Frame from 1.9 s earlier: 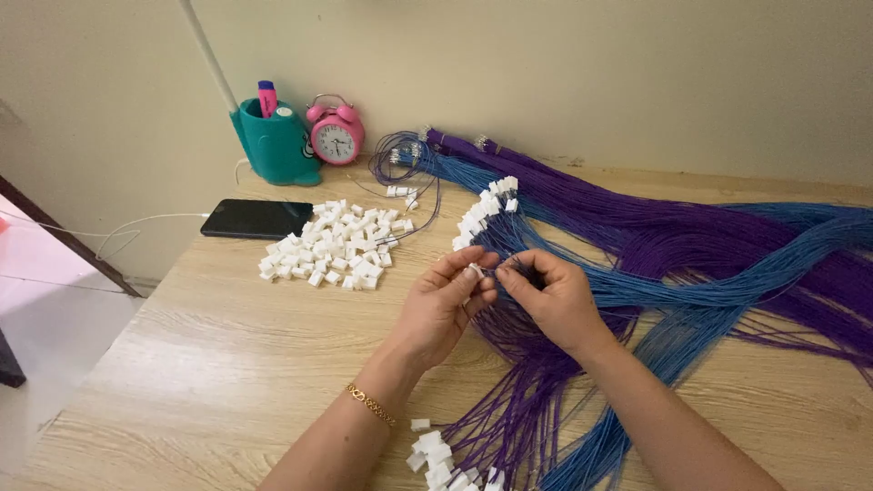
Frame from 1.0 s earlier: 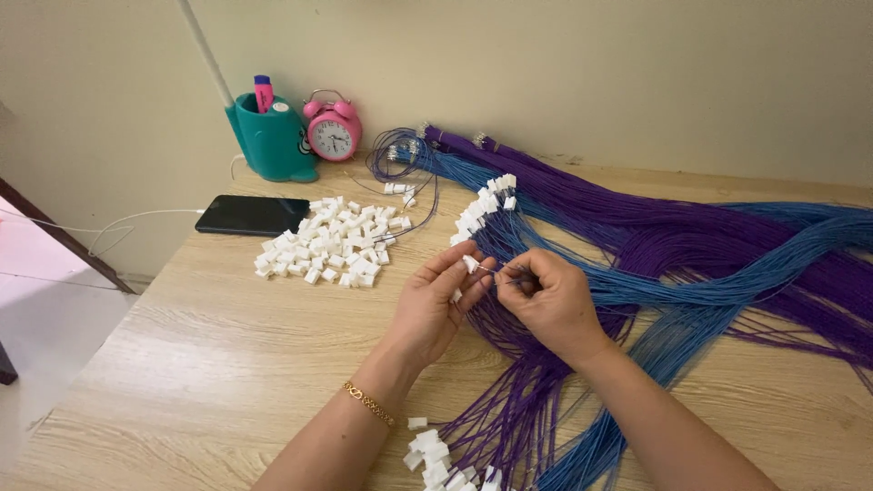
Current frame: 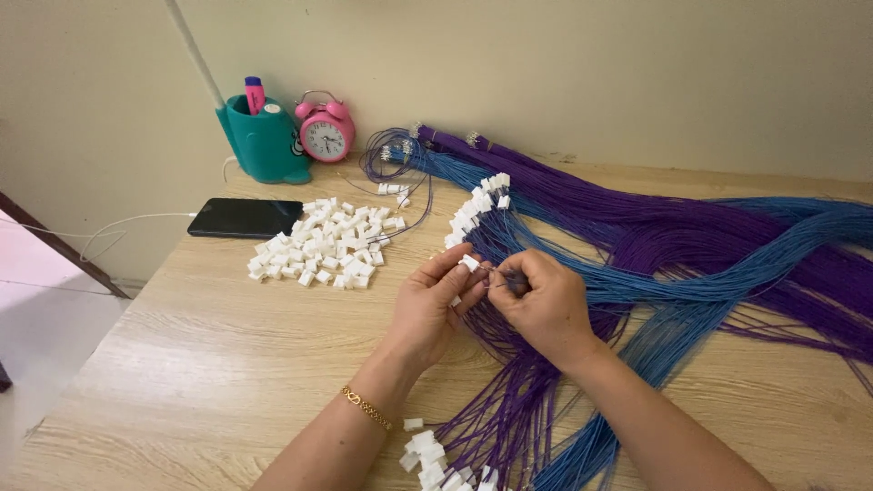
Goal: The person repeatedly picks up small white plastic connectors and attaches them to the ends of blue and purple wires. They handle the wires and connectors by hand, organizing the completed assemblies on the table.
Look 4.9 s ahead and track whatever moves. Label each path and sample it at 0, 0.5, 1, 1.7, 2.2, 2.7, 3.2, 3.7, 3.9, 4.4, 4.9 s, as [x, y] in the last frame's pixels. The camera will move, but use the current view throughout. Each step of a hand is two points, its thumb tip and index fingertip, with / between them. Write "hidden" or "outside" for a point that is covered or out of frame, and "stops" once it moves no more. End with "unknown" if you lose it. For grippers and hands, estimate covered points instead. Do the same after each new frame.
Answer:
white connector on purple wire: [469, 262] [475, 267] [452, 255] hidden hidden hidden hidden hidden hidden hidden hidden
white connector on purple wire: [456, 300] [459, 306] [458, 301] [457, 292] [460, 264] [465, 259] [468, 260] [467, 263] [470, 263] stops
small bunch of blue wires: [514, 282] [513, 277] [509, 254] [518, 262] [520, 261] [518, 277] [518, 278] [516, 271] [520, 270] [525, 263] [517, 264]
right hand: [498, 274]/[503, 278] [497, 274]/[500, 277] [497, 249]/[492, 258] [498, 262]/[497, 265] [501, 263]/[500, 267] [494, 278]/[495, 274] [501, 274]/[503, 274] [499, 277]/[499, 276] [501, 273]/[498, 275] [502, 271]/[504, 276] [501, 269]/[497, 275]

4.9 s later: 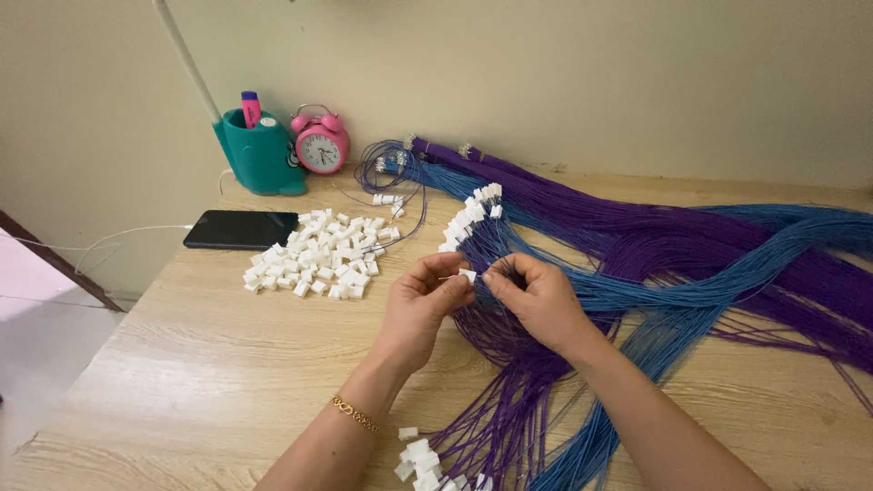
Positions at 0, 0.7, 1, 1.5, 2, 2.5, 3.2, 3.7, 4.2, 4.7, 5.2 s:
white connector on purple wire: [408, 432] [408, 432] [408, 432] [408, 432] [405, 402] [467, 269] [482, 284] [492, 289] [495, 294] hidden hidden
small bunch of blue wires: [509, 271] [496, 280] [496, 285] [508, 298] [505, 296] [524, 278] [531, 293] [531, 296] [528, 296] [521, 281] [576, 250]
left hand: [466, 279]/[458, 257] [467, 274]/[468, 269] [464, 278]/[468, 285] [393, 448]/[414, 410] [411, 416]/[419, 401] [465, 270]/[470, 255] [480, 284]/[484, 267] [489, 291]/[492, 276] [491, 294]/[495, 279] [471, 284]/[472, 271] [461, 281]/[461, 269]
right hand: [493, 276]/[490, 282] [482, 276]/[474, 274] [492, 283]/[492, 277] [507, 296]/[508, 295] [504, 301]/[505, 301] [518, 281]/[514, 286] [517, 293]/[520, 298] [516, 298]/[519, 301] [511, 301]/[513, 305] [518, 276]/[511, 284] [566, 256]/[569, 243]

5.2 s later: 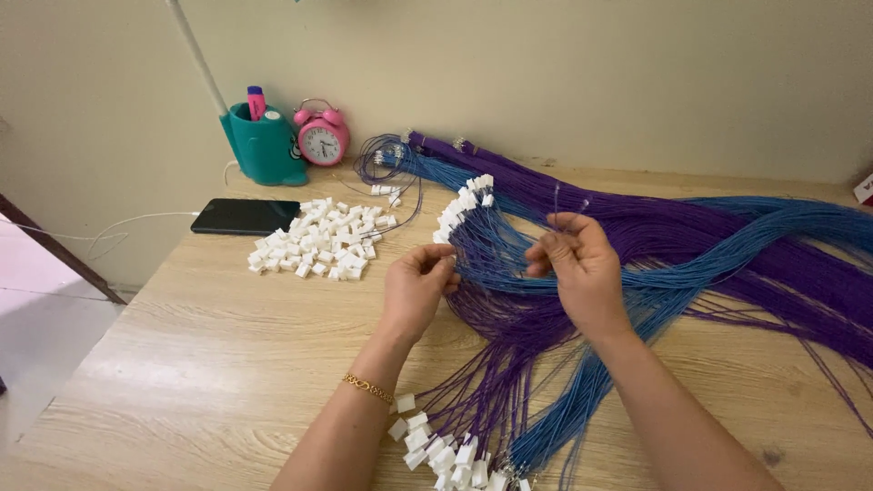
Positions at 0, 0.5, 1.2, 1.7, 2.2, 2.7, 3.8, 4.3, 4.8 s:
white connector on purple wire: [405, 402] [405, 402] [405, 402] [408, 395] [432, 323] [452, 264] [459, 262] [464, 264] [470, 268]
small bunch of blue wires: [557, 229] [498, 271] [498, 269] [494, 272] [493, 272] [500, 264] [506, 271] stops
left hand: [452, 261]/[453, 252] [478, 257]/[479, 251] [430, 340]/[437, 313] [408, 411]/[425, 384] [411, 289]/[422, 272] [453, 266]/[459, 254] [457, 261]/[462, 250] [462, 265]/[467, 254] [467, 269]/[471, 258]
right hand: [547, 234]/[551, 223] [494, 269]/[493, 268] [498, 267]/[496, 270] [493, 275]/[493, 277] [493, 274]/[489, 273] [498, 266]/[494, 264] [502, 273]/[501, 274] stops

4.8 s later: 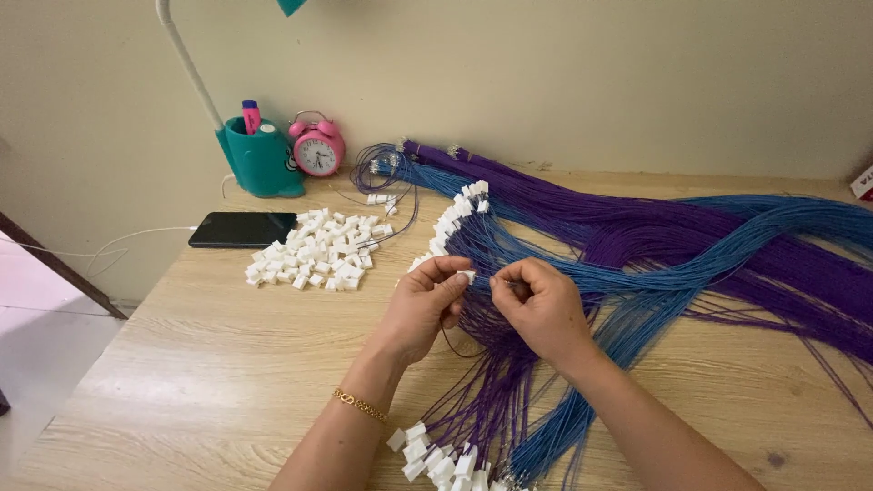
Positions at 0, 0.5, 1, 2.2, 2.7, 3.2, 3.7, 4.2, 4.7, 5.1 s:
white connector on purple wire: [467, 277] [467, 277] [474, 278] [477, 280] [478, 281] [470, 278] [439, 259] hidden hidden hidden
left hand: [464, 278]/[467, 267] [467, 277]/[468, 267] [470, 279]/[473, 269] [477, 278]/[476, 268] [476, 279]/[477, 270] [470, 276]/[471, 266] [437, 276]/[441, 248] [462, 269]/[463, 249] stops
right hand: [498, 283]/[497, 287] [496, 283]/[495, 289] [503, 280]/[501, 290] [502, 282]/[500, 291] [503, 284]/[502, 292] [500, 269]/[493, 269] [502, 272]/[509, 261] [498, 273]/[491, 282] [498, 280]/[495, 285] [497, 273]/[494, 276]

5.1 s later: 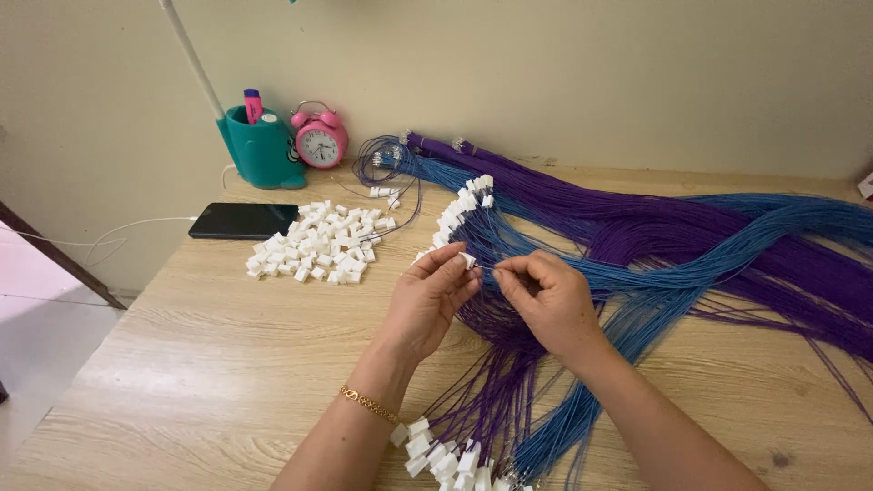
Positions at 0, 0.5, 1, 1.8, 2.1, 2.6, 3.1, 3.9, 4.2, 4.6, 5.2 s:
white connector on purple wire: [468, 261] [472, 265] [477, 269] [478, 272] stops
left hand: [463, 260]/[464, 248] [467, 262]/[467, 252] [473, 266]/[471, 258] [473, 266]/[472, 261] [473, 267]/[474, 260] [475, 267]/[474, 265] stops
right hand: [503, 268]/[500, 271] [507, 270]/[507, 272] [503, 273]/[505, 277] [503, 278]/[504, 284] [500, 273]/[502, 282] [510, 275]/[509, 282] [510, 278]/[511, 284] [507, 277]/[510, 285] [508, 279]/[511, 286] [511, 280]/[512, 284] [506, 279]/[505, 282]

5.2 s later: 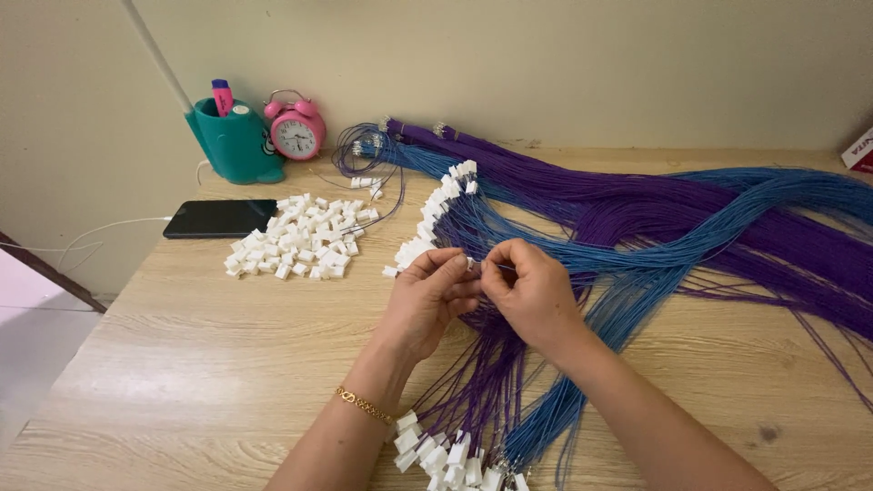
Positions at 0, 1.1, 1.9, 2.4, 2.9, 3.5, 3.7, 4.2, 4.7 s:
white connector on purple wire: [469, 261] [467, 260] [465, 261] [410, 252] hidden hidden hidden hidden hidden
white connector on purple wire: hidden hidden hidden [404, 417] [404, 417] [404, 417] [403, 421] [402, 393] hidden
small bunch of blue wires: hidden hidden hidden hidden [555, 404] [555, 363] [577, 345] [555, 284] [507, 232]
left hand: [464, 258]/[460, 255] [462, 254]/[458, 251] [463, 254]/[457, 249] [406, 248]/[399, 241] [394, 262]/[390, 239] [416, 466]/[416, 404] [408, 453]/[416, 409] [403, 400]/[416, 384] [432, 247]/[441, 229]
right hand: [490, 266]/[490, 268] [488, 268]/[487, 271] [480, 264]/[483, 263] [538, 373]/[530, 367] [554, 425]/[540, 392] [565, 369]/[539, 363] [570, 356]/[558, 355] [549, 295]/[535, 302] [498, 238]/[501, 254]

